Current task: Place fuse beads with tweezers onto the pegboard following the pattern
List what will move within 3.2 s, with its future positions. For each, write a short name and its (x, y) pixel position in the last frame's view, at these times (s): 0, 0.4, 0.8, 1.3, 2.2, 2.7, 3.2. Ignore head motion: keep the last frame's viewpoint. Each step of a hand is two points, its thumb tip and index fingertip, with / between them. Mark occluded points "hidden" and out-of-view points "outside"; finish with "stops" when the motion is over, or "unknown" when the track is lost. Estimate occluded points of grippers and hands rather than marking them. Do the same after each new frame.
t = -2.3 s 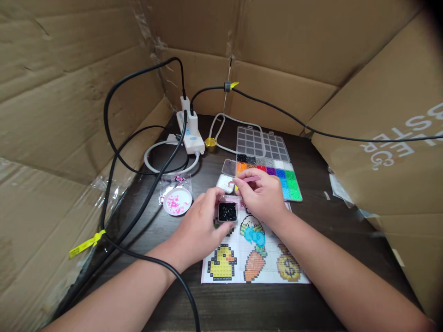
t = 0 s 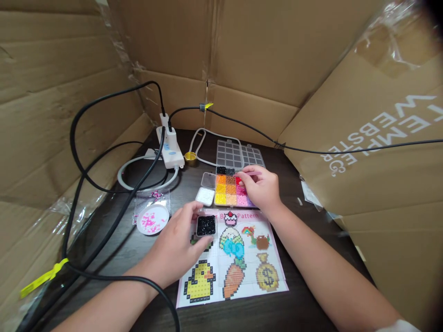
pink tweezers: (246, 175) (240, 189) (274, 182) (301, 247) (291, 234) (297, 245) (293, 252)
right hand: (240, 172)/(240, 174) (238, 188)/(230, 191) (261, 183)/(261, 179) (286, 244)/(284, 241) (284, 231)/(281, 233) (283, 239)/(286, 243) (280, 241)/(276, 237)

